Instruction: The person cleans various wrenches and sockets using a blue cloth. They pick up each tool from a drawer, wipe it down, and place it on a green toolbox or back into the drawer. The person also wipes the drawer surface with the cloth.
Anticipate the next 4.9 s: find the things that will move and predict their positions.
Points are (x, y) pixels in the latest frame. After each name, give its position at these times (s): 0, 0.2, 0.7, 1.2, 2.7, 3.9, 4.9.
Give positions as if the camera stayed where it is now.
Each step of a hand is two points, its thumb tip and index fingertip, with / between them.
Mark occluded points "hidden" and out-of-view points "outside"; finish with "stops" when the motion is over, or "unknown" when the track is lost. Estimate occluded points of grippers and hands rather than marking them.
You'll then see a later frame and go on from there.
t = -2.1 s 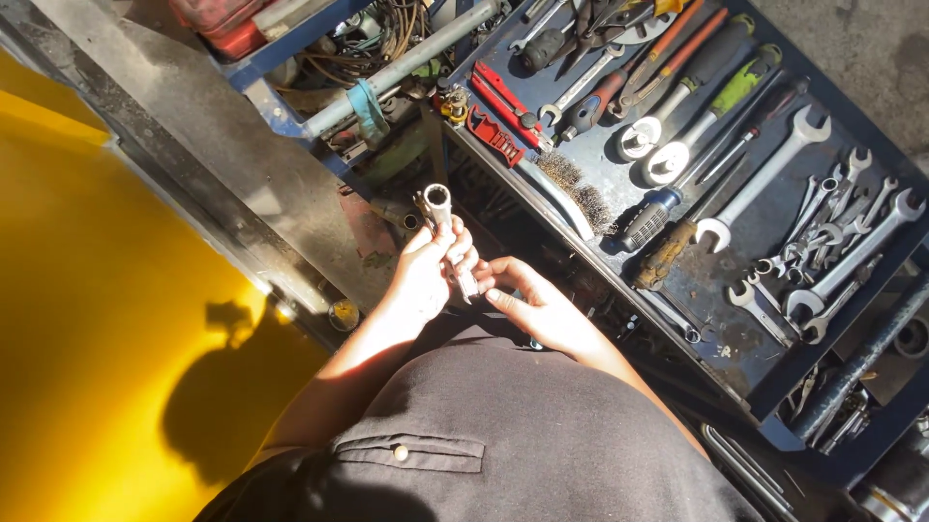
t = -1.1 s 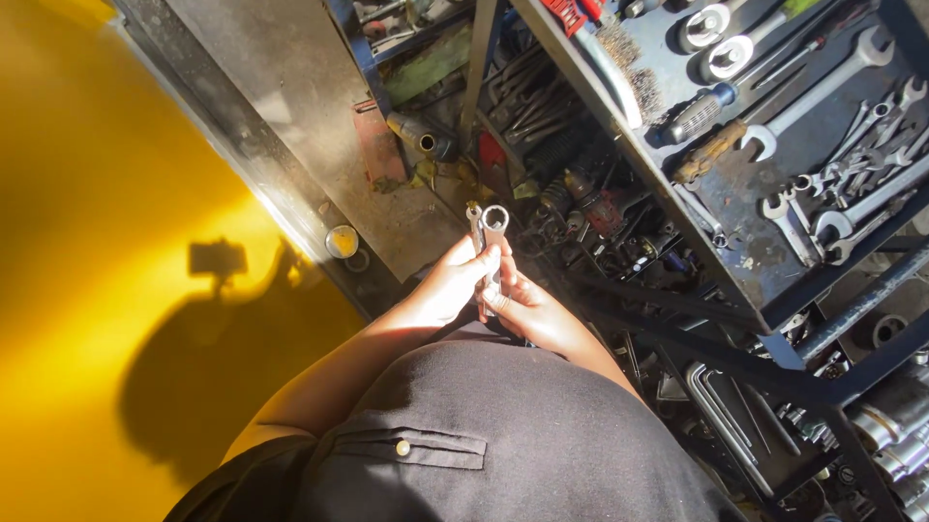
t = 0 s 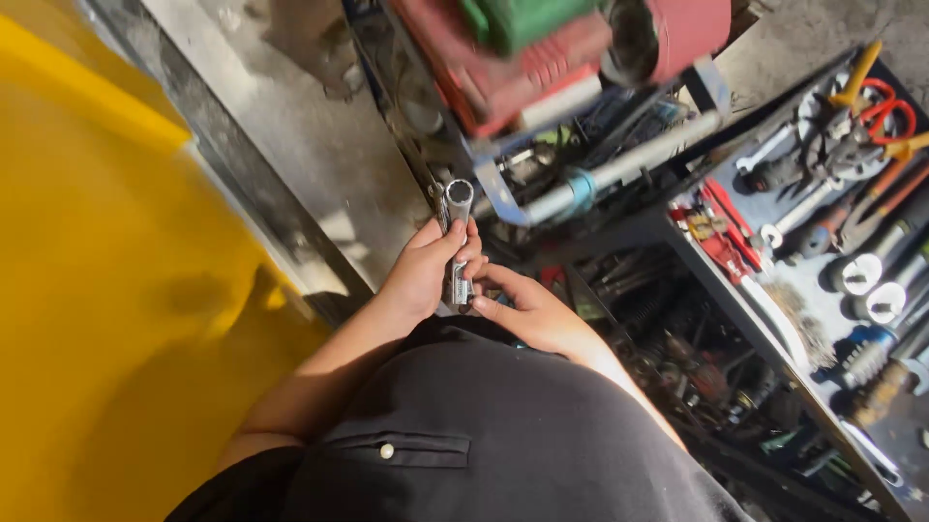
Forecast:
small bunch of ring wrenches: (457, 244) (421, 156) outside outside outside hidden hidden
blue cloth: (520, 345) (464, 282) (452, 203) (440, 205) hidden (708, 447) (789, 484)
left hand: (458, 219)/(470, 232) (435, 144)/(441, 157) outside outside (497, 5)/outside (700, 421)/(708, 421) (799, 456)/(787, 461)
right hand: (476, 302)/(463, 281) (427, 243)/(416, 210) (423, 195)/(418, 179) (417, 191)/(412, 184) (439, 189)/(429, 187) (706, 453)/(714, 451) (849, 504)/(818, 489)

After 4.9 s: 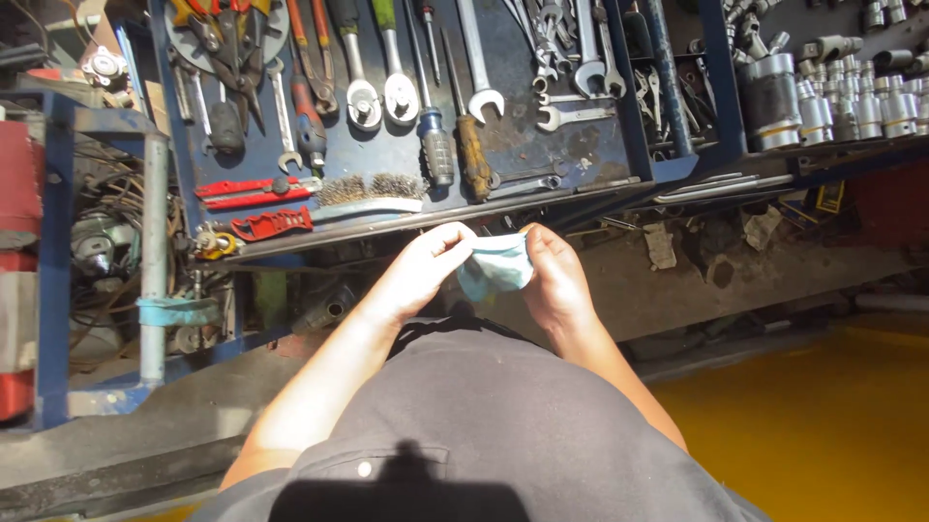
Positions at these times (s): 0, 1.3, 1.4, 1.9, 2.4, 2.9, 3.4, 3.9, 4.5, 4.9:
blue cloth: (495, 267) (621, 199) (623, 200) (625, 198) (622, 202) (624, 200) (625, 197) (631, 181) (580, 164) (556, 204)
large double open-end wrench: (586, 29) (586, 29) (586, 29) (586, 29) (586, 29) (579, 27) (576, 25) (601, 37) (586, 117) (544, 168)
left hand: (473, 248)/(478, 255) (532, 96)/(515, 98) (531, 63)/(513, 67) (533, 71)/(508, 46) (562, 55)/(565, 23) (574, 73)/(558, 60) (576, 54)/(561, 58) (588, 82)/(584, 85) (567, 181)/(572, 178) (523, 225)/(526, 226)
right hand: (534, 232)/(517, 244) (633, 187)/(620, 177) (635, 186)/(624, 178) (633, 184)/(620, 179) (629, 186)/(616, 182) (630, 183)/(618, 175) (631, 180)/(620, 175) (658, 161)/(633, 158) (584, 190)/(560, 172) (568, 240)/(545, 190)

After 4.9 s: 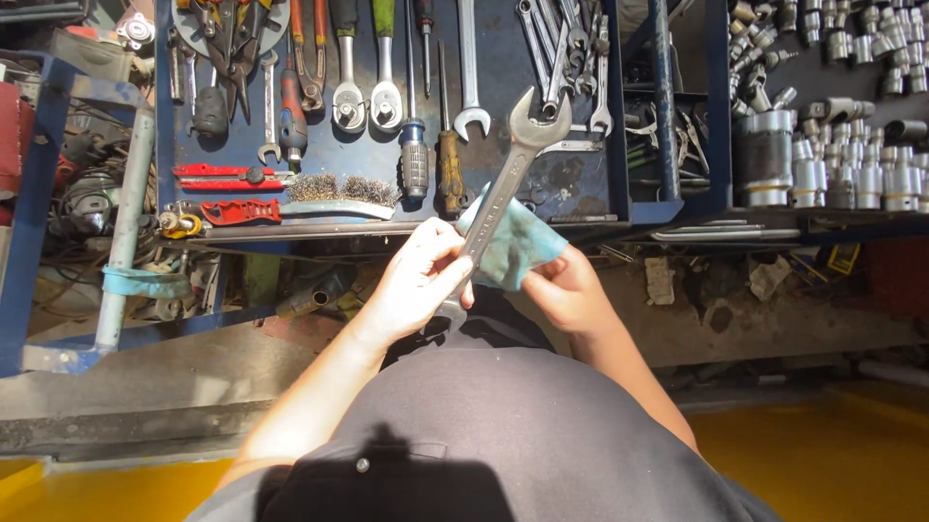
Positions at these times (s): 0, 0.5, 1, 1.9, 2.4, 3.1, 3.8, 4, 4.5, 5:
blue cloth: (512, 242) (479, 278) (469, 264) (451, 288) (387, 302) (463, 264) (456, 285) (470, 270) (506, 255) (502, 283)
large double open-end wrench: (495, 207) (489, 253) (474, 256) (455, 267) (360, 255) (338, 219) (328, 211) (348, 212) (312, 222) (445, 300)
left hand: (471, 261)/(475, 261) (450, 304)/(458, 300) (436, 306)/(440, 304) (404, 271)/(411, 266) (345, 213)/(379, 219) (255, 176)/(287, 163) (224, 174)/(244, 155) (247, 176)/(267, 161) (229, 192)/(257, 176) (433, 310)/(445, 324)
right hand: (519, 280)/(503, 225) (476, 268)/(472, 255) (465, 262)/(461, 243) (447, 284)/(440, 271) (391, 310)/(383, 298) (441, 273)/(448, 256) (443, 281)/(434, 258) (455, 274)/(454, 260) (499, 254)/(497, 244) (499, 302)/(491, 267)

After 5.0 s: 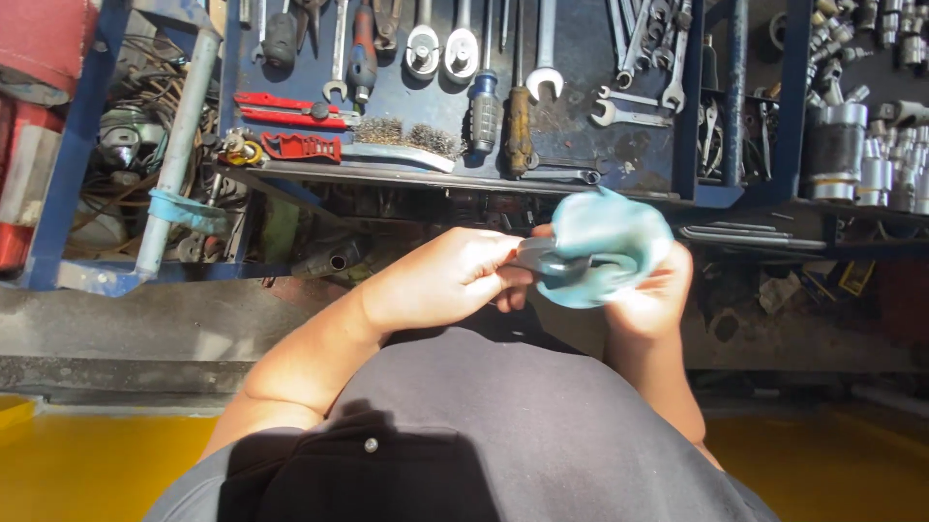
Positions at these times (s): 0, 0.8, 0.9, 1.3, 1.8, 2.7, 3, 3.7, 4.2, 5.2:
blue cloth: (602, 246) (544, 256) (558, 254) (597, 217) (613, 180) (573, 161) (577, 142) (556, 138) (561, 138) (574, 127)
large double open-end wrench: (540, 258) (515, 195) (531, 155) (583, 127) (584, 76) (555, 88) (550, 90) (551, 85) (555, 81) (553, 75)
left hand: (521, 269)/(529, 285) (546, 136)/(564, 159) (553, 69)/(574, 95) (597, 62)/(610, 67) (559, 153)/(546, 120) (513, 135)/(517, 120) (510, 137)/(514, 123) (548, 149)/(536, 144) (538, 155)/(526, 147) (546, 150)/(534, 140)
right hand: (600, 265)/(588, 231) (553, 280)/(530, 247) (544, 280)/(525, 248) (575, 225)/(561, 230) (584, 150)/(581, 158) (558, 151)/(563, 171) (567, 148)/(577, 153) (555, 166)/(572, 139) (563, 162)/(577, 134) (568, 146)/(584, 131)

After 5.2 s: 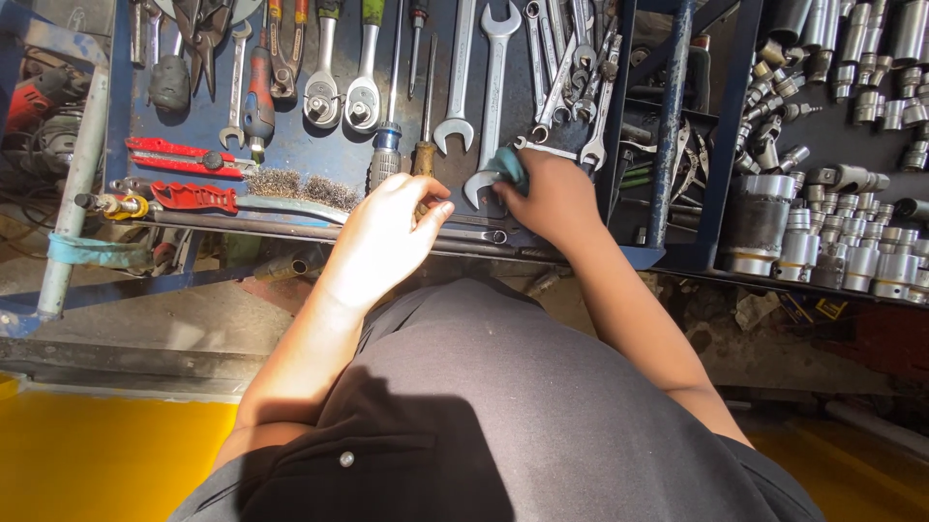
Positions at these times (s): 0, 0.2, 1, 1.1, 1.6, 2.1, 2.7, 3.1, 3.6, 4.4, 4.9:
blue cloth: (509, 167) (569, 156) (557, 160) (558, 166) (524, 198) (520, 196) (426, 297) (363, 316) (322, 303) (337, 282) (406, 267)
short open-end wrench: (553, 178) (553, 178) (556, 158) (552, 158) (489, 202) (483, 223) (354, 294) (284, 308) (237, 292) (262, 262) (356, 234)
large bunch of assorted wrenches: (566, 70) (566, 70) (566, 70) (566, 70) (566, 70) (566, 70) (560, 62) (556, 57) (568, 53) (568, 43) (570, 45)
left hand: (447, 210)/(439, 196) (445, 213)/(439, 198) (500, 215)/(495, 203) (500, 216)/(495, 201) (475, 185)/(486, 185) (473, 200)/(484, 201) (343, 303)/(383, 313) (301, 314)/(328, 332) (252, 315)/(295, 318) (271, 287)/(311, 290) (344, 262)/(392, 263)
right hand: (502, 187)/(522, 171) (564, 175)/(576, 150) (566, 181)/(579, 164) (566, 185)/(577, 161) (519, 211)/(528, 194) (546, 135)/(572, 108) (528, 77)/outside (521, 75)/(596, 5) (556, 68)/(607, 15) (559, 57)/(601, 23) (554, 63)/(597, 38)

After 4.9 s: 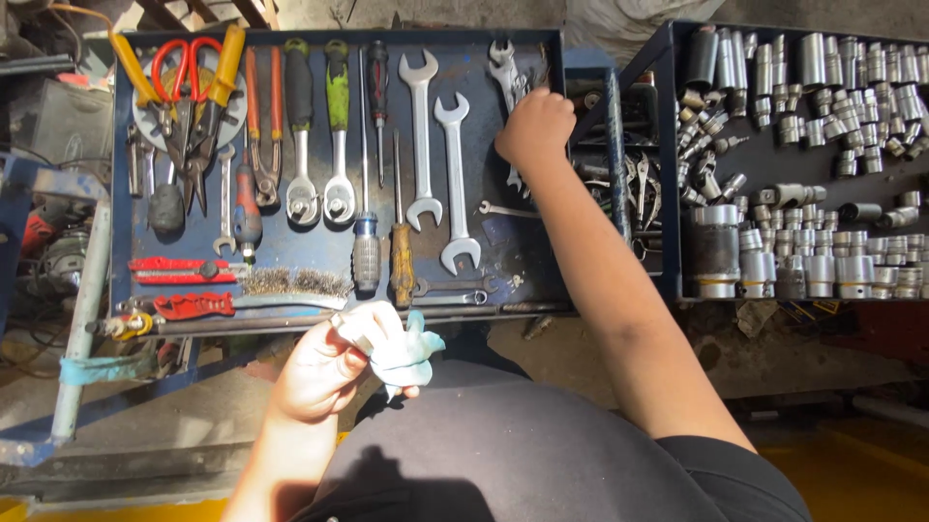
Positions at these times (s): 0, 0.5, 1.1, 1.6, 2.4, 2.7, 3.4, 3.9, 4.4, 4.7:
blue cloth: (405, 352) (479, 299) (531, 240) (518, 260) (457, 330) (419, 359) outside outside outside outside
short open-end wrench: (359, 341) (450, 300) (497, 239) (485, 248) (418, 320) (376, 361) outside outside outside outside
large bunch of assorted wrenches: (520, 119) (535, 119) (538, 118) (537, 126) (556, 150) (507, 194) outside outside outside outside
left hand: (351, 360)/(393, 350) (435, 290)/(460, 302) (503, 238)/(511, 247) (491, 250)/(497, 257) (423, 326)/(431, 322) (379, 373)/(388, 368) outside outside outside outside
right hand: (510, 132)/(542, 107) (516, 139)/(551, 110) (511, 144)/(537, 124) (518, 140)/(534, 134) (544, 126)/(536, 128) (509, 160)/(493, 163) outside outside outside outside

